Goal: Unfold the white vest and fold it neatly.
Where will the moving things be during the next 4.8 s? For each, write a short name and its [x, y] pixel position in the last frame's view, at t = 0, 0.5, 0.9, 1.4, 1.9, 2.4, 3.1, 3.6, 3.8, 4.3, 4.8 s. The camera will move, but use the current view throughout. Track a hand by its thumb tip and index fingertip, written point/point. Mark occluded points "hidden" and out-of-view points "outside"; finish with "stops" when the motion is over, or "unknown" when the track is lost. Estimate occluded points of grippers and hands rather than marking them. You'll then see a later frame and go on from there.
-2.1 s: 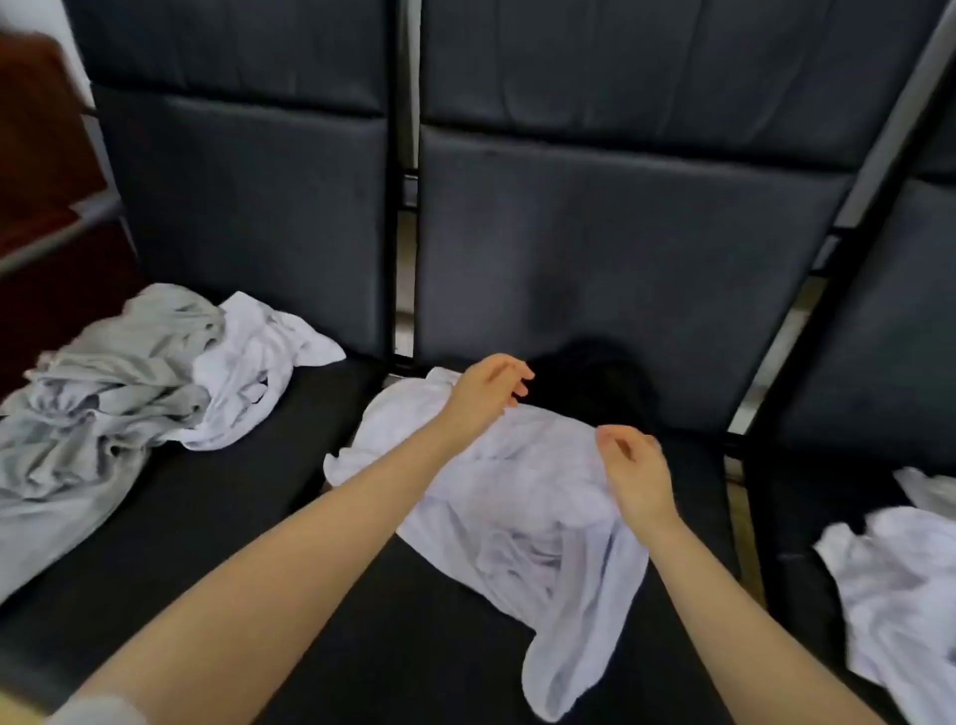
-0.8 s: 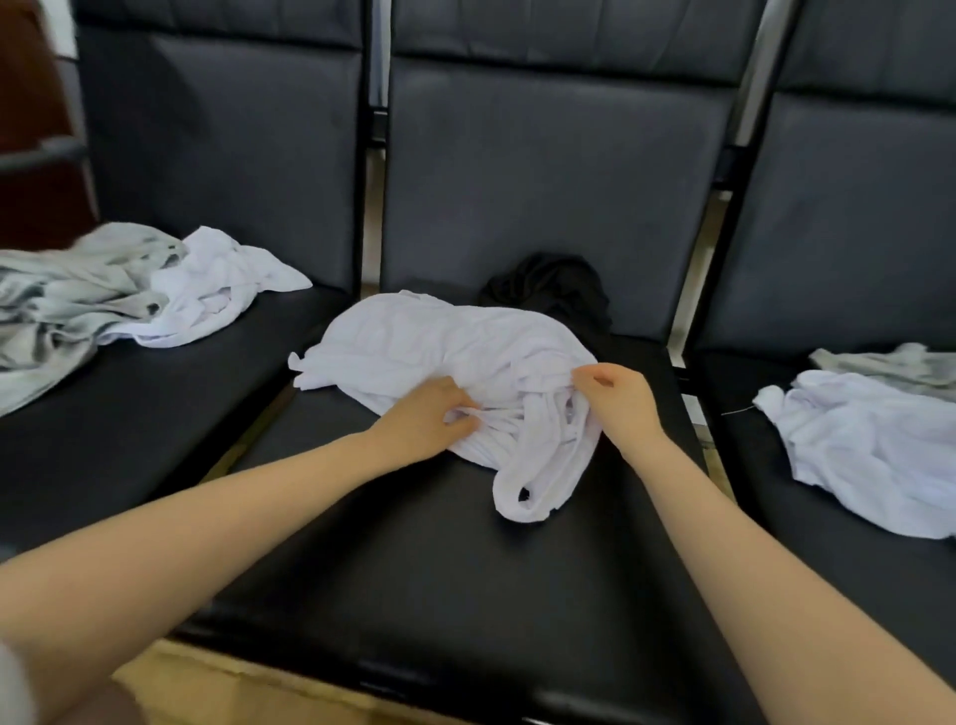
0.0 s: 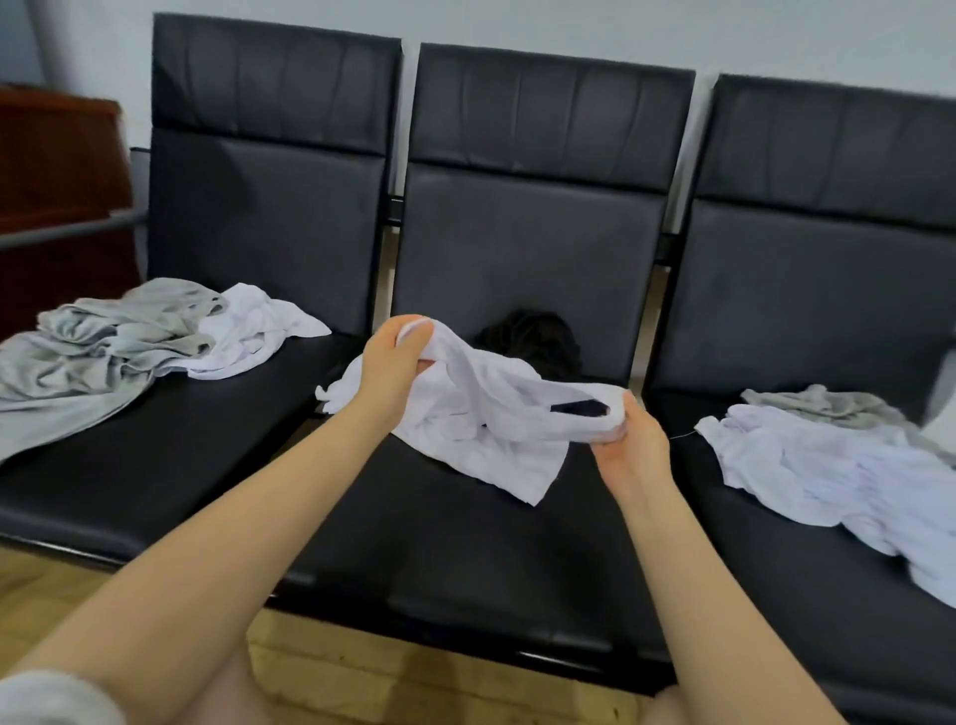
white vest: [485, 407] [492, 430] [478, 448] [469, 453] [480, 442] [479, 383] [583, 127] [581, 355] [545, 383] [529, 431] [517, 378]
left hand: [423, 326]/[433, 318] [466, 378]/[455, 409] [419, 478]/[392, 474] [418, 401]/[428, 415] [401, 355]/[435, 362] [407, 227]/[432, 222] outside outside [500, 52]/[493, 26] [452, 222]/[446, 192] [456, 192]/[463, 188]
right hand: [610, 398]/[606, 393] [572, 474]/[576, 482] [588, 500]/[596, 503] [575, 445]/[552, 444] [603, 424]/[575, 417] [643, 298]/[615, 294] outside [788, 49]/[753, 73] [732, 147]/[713, 153] [664, 244]/[652, 234] [605, 226]/[606, 215]

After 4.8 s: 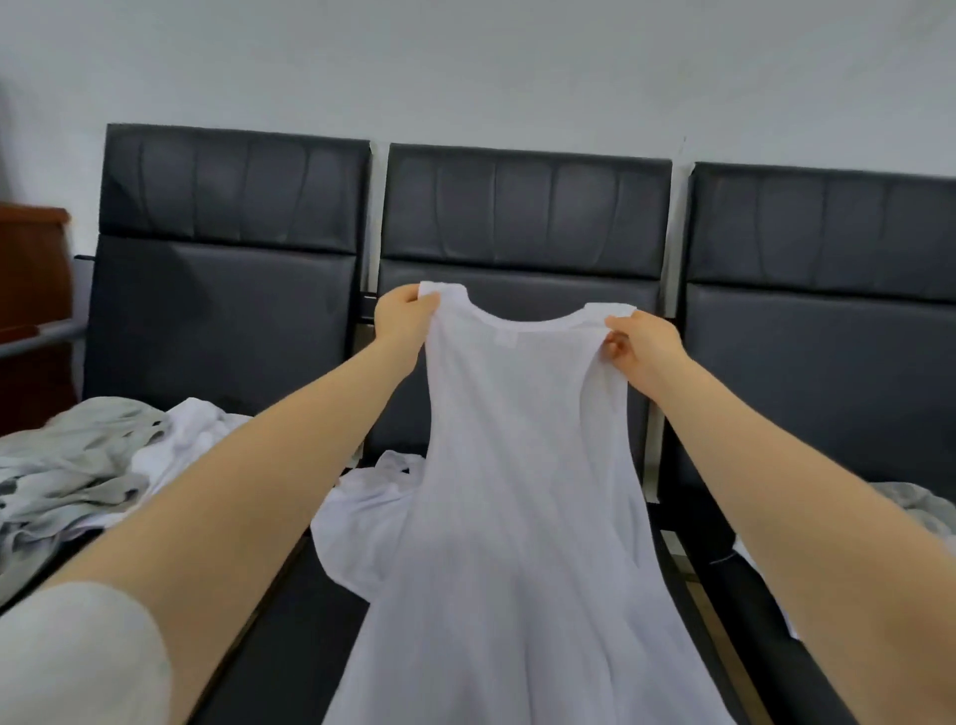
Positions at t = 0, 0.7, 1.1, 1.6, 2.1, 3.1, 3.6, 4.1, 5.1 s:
white vest: [523, 523] [515, 614] [525, 697] [523, 714] [523, 708] [526, 714] [513, 690] [506, 718] outside
left hand: [435, 301]/[443, 298] [450, 453]/[442, 459] [418, 575]/[413, 570] [377, 535]/[384, 520] [412, 580]/[404, 562] [381, 569]/[369, 588] [334, 541]/[330, 542] [335, 628]/[292, 668] [255, 686]/[226, 722]
right hand: [607, 330]/[605, 315] [594, 466]/[594, 480] [561, 597]/[599, 617] [634, 581]/[623, 566] [605, 638]/[628, 653] [623, 610]/[641, 619] [699, 559]/[690, 543] [674, 665]/[714, 660] [700, 705]/[723, 703]

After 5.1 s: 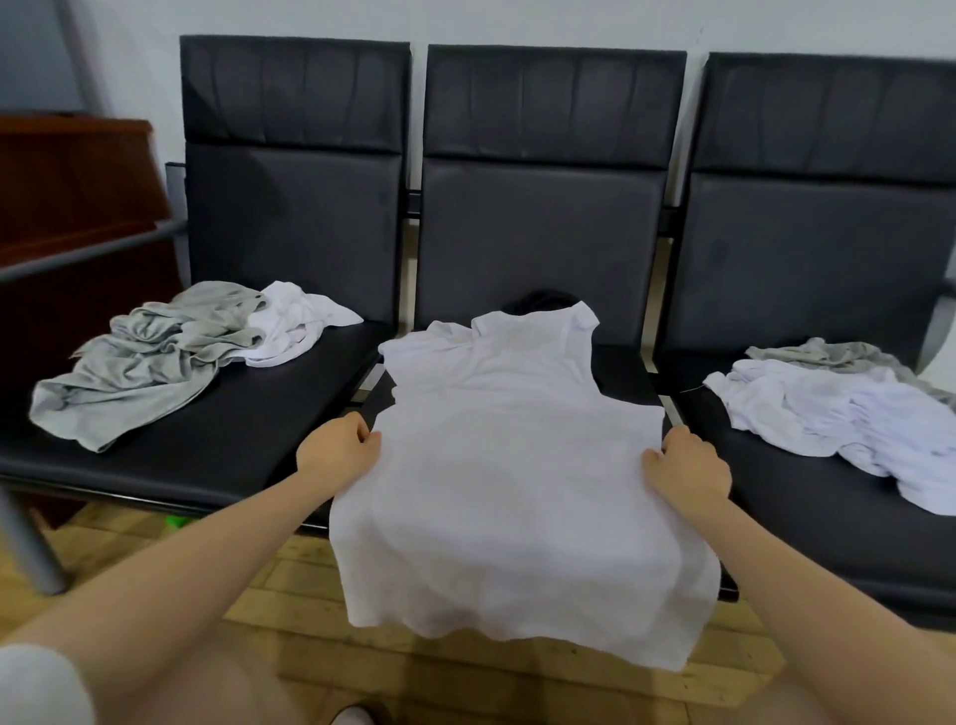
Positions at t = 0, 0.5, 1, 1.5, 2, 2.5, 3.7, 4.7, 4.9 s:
white vest: [515, 478] [514, 450] [517, 397] [522, 400] [524, 390] [519, 496] [514, 438] [522, 457] [522, 457]
left hand: [371, 429]/[356, 446] [419, 365]/[407, 381] [486, 303]/[477, 314] [488, 326]/[481, 339] [489, 250]/[493, 266] [476, 449]/[454, 463] [467, 323]/[457, 324] [507, 340]/[503, 348] [522, 430]/[512, 435]
right hand: [656, 448]/[672, 450] [601, 368]/[607, 386] [586, 315]/[594, 324] [590, 313]/[593, 322] [602, 273]/[603, 272] [591, 456]/[599, 473] [578, 334]/[590, 345] [581, 360]/[585, 358] [585, 427]/[583, 433]

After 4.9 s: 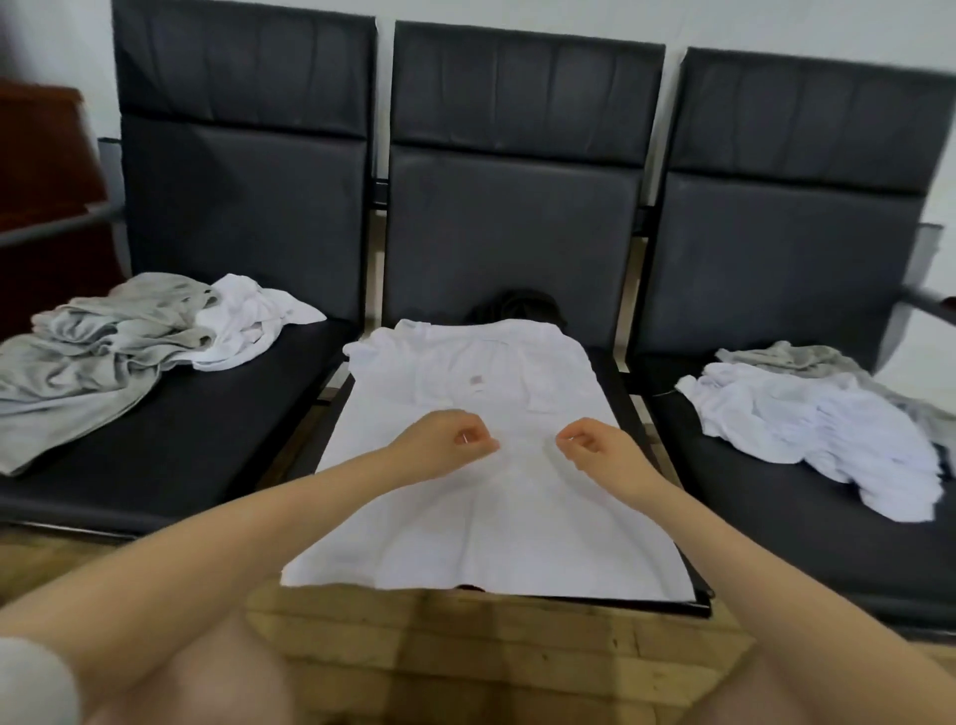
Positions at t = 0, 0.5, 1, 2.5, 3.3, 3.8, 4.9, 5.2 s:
white vest: [493, 471] [491, 450] [481, 433] [492, 424] [480, 474] [488, 434] [477, 409] [486, 406]
left hand: [494, 444]/[483, 449] [470, 483]/[461, 488] [493, 480]/[487, 482] [407, 432]/[420, 428] [331, 465]/[335, 485] [346, 359]/[351, 367] [361, 347]/[360, 337] [386, 326]/[379, 315]
right hand: [560, 440]/[557, 446] [531, 534]/[534, 521] [519, 503]/[521, 500] [619, 433]/[613, 451] [609, 488]/[602, 500] [646, 410]/[650, 434] [593, 378]/[617, 380] [582, 403]/[608, 407]

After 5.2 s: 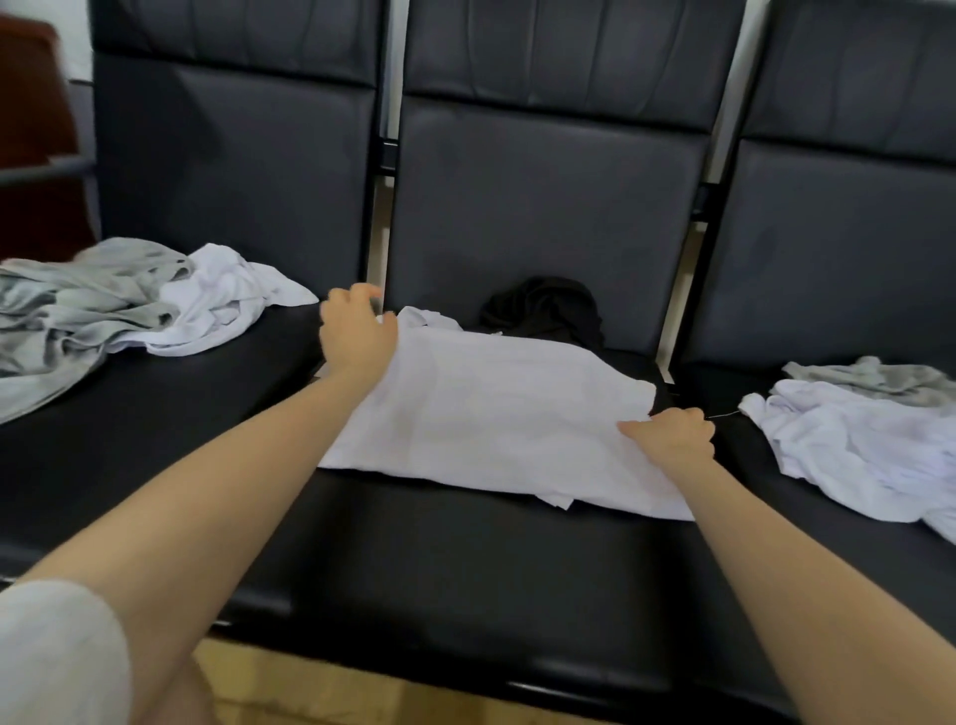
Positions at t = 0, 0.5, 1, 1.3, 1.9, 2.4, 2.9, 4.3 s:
white vest: [500, 416] [498, 425] [452, 419] [462, 414] [483, 417] [478, 419] [482, 426] [436, 438]
left hand: [381, 312]/[375, 298] [477, 395]/[479, 401] [434, 389]/[450, 400] [511, 391]/[479, 371] [473, 331]/[474, 351] [468, 359]/[470, 369] [467, 388]/[461, 408] [396, 410]/[371, 424]
right hand: [622, 421]/[653, 427] [636, 412]/[633, 411] [510, 363]/[501, 367] [596, 412]/[578, 410] [550, 403]/[555, 434] [539, 406]/[547, 409] [547, 393]/[546, 407] [448, 423]/[462, 413]

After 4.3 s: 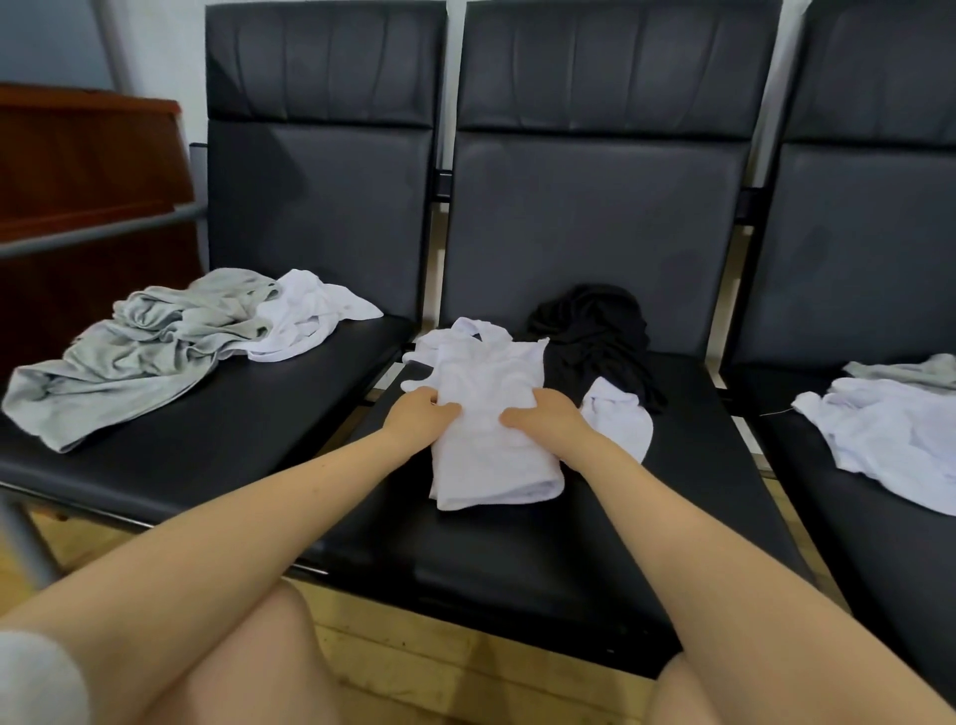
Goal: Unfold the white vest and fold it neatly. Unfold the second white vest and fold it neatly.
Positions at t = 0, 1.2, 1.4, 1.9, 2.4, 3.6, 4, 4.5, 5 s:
white vest: [490, 423] [454, 382] [435, 352] [360, 321] [322, 313] [329, 309] stops
white vest: [466, 338] [466, 338] [466, 338] [466, 338] [466, 338] [540, 327] [499, 433] [496, 419] [487, 435]
left hand: [454, 404]/[433, 415] [394, 345]/[384, 335] [372, 323]/[373, 316] [319, 315]/[309, 311] [283, 307]/[274, 302] [442, 280]/[457, 286] [430, 396]/[430, 419] [412, 377]/[402, 377] [388, 399]/[367, 410]
right hand: [500, 414]/[513, 408] [514, 395]/[511, 389] [495, 349]/[496, 351] [403, 309]/[411, 320] [397, 304]/[395, 315] [572, 323]/[562, 325] [541, 449]/[550, 465] [530, 359]/[549, 383] [455, 360]/[475, 365]

